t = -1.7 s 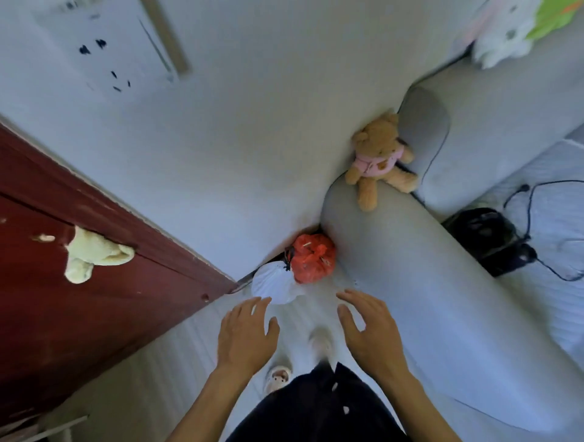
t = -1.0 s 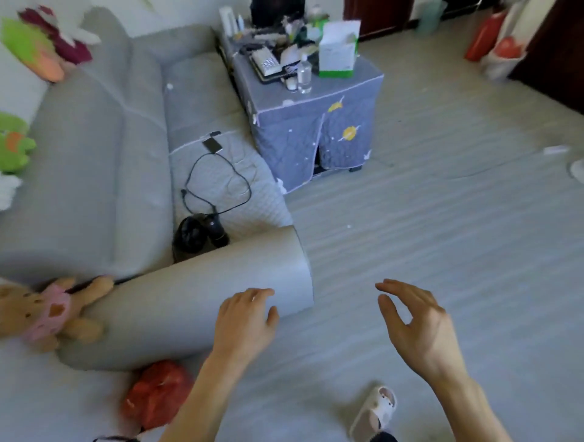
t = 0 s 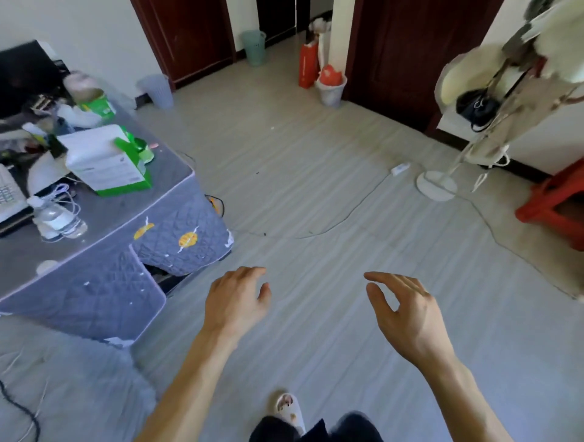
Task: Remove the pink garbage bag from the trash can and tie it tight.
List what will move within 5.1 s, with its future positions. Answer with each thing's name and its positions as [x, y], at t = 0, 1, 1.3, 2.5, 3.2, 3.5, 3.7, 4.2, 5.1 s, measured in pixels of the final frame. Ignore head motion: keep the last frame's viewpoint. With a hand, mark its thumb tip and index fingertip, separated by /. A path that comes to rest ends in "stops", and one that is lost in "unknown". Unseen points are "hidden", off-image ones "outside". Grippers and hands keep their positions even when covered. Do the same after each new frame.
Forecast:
left hand: [264, 288]/[261, 276] [311, 70]/[309, 71] [313, 39]/[312, 40] [330, 2]/[329, 7] [320, 62]/[319, 66] [326, 68]/[321, 67] [325, 74]/[319, 73] [325, 76]/[321, 76] [334, 77]/[335, 74]
right hand: [372, 289]/[366, 278] [365, 56]/[363, 56] [359, 28]/[357, 28] outside/[352, 1] [340, 57]/[340, 60] [340, 76]/[346, 76] [339, 79]/[346, 80] [344, 81]/[346, 78] [342, 88]/[341, 90]

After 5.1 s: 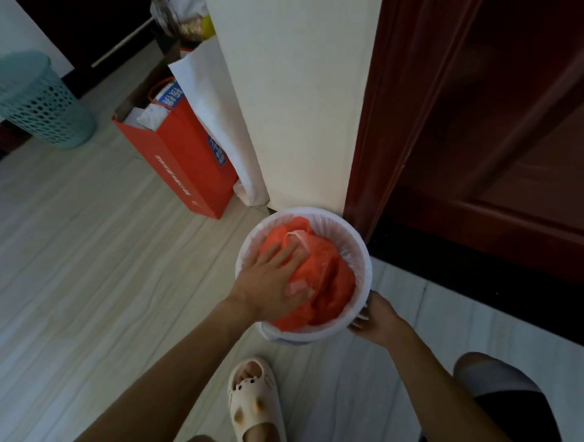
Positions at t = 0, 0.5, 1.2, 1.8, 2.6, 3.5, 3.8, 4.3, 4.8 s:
pale pink drawstring garbage bag with red contents: [308, 273] [311, 277] [310, 271] [305, 265] [302, 262] [305, 270] [312, 280] [321, 296] [321, 298]
white plastic trash can: [304, 283] [312, 290] [322, 320] stops
left hand: [311, 290]/[306, 245] [313, 299]/[324, 261] [337, 342]/[338, 273] [333, 335]/[342, 262] [321, 334]/[338, 260] [348, 315]/[356, 278] [350, 305]/[350, 258] [315, 285]/[304, 220] [311, 267]/[320, 216]
right hand: [352, 290]/[349, 302] [363, 295]/[355, 299] [379, 303]/[365, 311] [361, 271]/[366, 285] [362, 251]/[361, 252] [369, 282]/[365, 278] [387, 269]/[380, 259] [374, 257]/[371, 258] [382, 262]/[373, 257]

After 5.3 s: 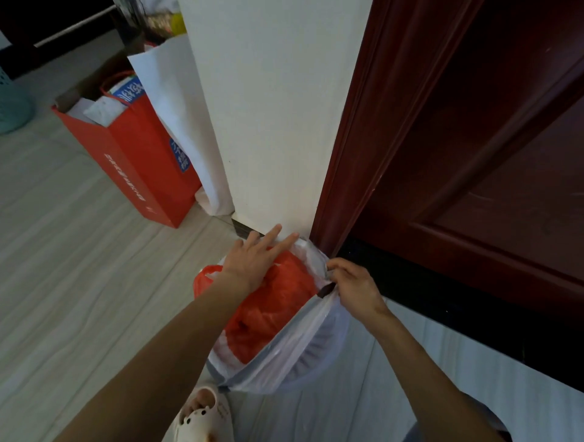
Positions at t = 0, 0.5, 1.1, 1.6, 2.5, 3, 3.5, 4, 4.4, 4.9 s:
pale pink drawstring garbage bag with red contents: [274, 312] [271, 312] [270, 312] [275, 312] [278, 312] [272, 303] [275, 303] [278, 297] [286, 323] [293, 319]
left hand: [262, 272]/[294, 228] [264, 285]/[251, 243] [262, 303]/[261, 267] [216, 283]/[227, 307] [207, 260]/[213, 267] [233, 235]/[228, 251] [223, 218]/[223, 225] [229, 236]/[230, 250] [295, 240]/[294, 222] [339, 236]/[332, 239]
right hand: [335, 274]/[321, 277] [298, 251]/[320, 241] [313, 274]/[308, 280] [329, 299]/[326, 287] [346, 307]/[349, 306] [332, 317]/[358, 304] [351, 308]/[349, 307] [348, 290]/[356, 281] [324, 234]/[330, 227] [333, 217]/[337, 204]

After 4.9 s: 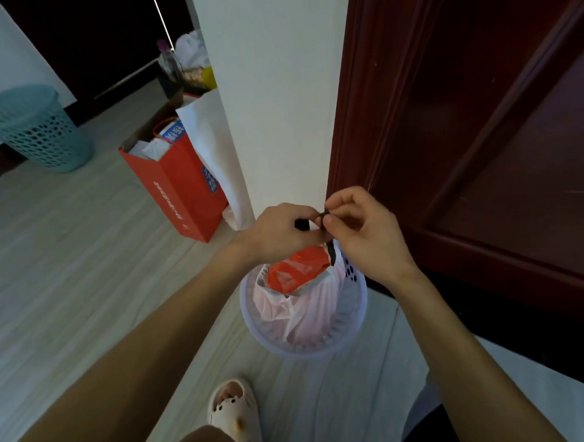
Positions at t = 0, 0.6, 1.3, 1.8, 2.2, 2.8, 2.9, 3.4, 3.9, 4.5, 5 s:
pale pink drawstring garbage bag with red contents: [299, 293] [316, 295] [297, 288] [305, 291] [302, 285] [305, 284] [305, 286] [322, 301] [317, 305] [321, 293] [325, 292]
left hand: [332, 231]/[327, 233] [240, 218]/[235, 211] [313, 136]/[319, 130] [275, 186]/[275, 165] [271, 204]/[296, 237] [255, 204]/[271, 233] [271, 205]/[298, 228] [351, 239]/[350, 244] [342, 234]/[344, 237] [318, 175]/[323, 194] [366, 174]/[371, 192]
right hand: [326, 217]/[328, 206] [390, 230]/[380, 249] [298, 205]/[295, 205] [321, 201]/[313, 211] [383, 181]/[378, 209] [397, 206]/[394, 224] [386, 207]/[386, 228] [376, 179]/[367, 195] [323, 247]/[336, 221] [361, 219]/[341, 224] [325, 225]/[333, 234]

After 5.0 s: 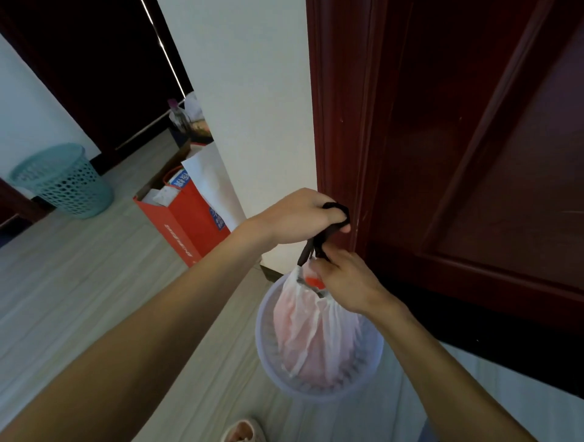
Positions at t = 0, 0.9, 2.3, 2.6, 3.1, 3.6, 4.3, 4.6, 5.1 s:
pale pink drawstring garbage bag with red contents: [315, 328] [320, 334] [314, 339] [312, 338] [315, 332] [317, 328] [312, 329] [310, 339] [305, 340]
left hand: [345, 214]/[351, 230] [341, 285]/[345, 282] [323, 278]/[328, 271] [323, 276]/[324, 279] [305, 262]/[308, 262] [243, 294]/[240, 295] [300, 289]/[307, 300] [305, 272]/[312, 281] [312, 276]/[307, 277]
right hand: [314, 261]/[322, 270] [349, 251]/[354, 274] [356, 284]/[341, 276] [343, 283]/[333, 276] [357, 270]/[346, 265] [408, 299]/[415, 312] [347, 307]/[341, 295] [330, 285]/[324, 288] [322, 283]/[314, 291]

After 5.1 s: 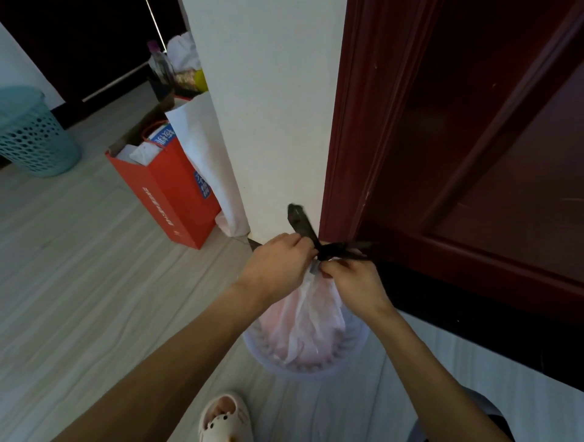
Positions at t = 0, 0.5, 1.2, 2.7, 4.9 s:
pale pink drawstring garbage bag with red contents: [304, 319] [300, 318] [300, 322] [303, 319] [287, 305]
left hand: [314, 252]/[307, 253] [311, 269]/[314, 263] [312, 261]/[315, 261] [314, 249]/[320, 261] [250, 300]/[239, 273]
right hand: [325, 259]/[317, 268] [323, 256]/[315, 257] [320, 266]/[323, 282] [327, 254]/[335, 262] [305, 275]/[298, 263]

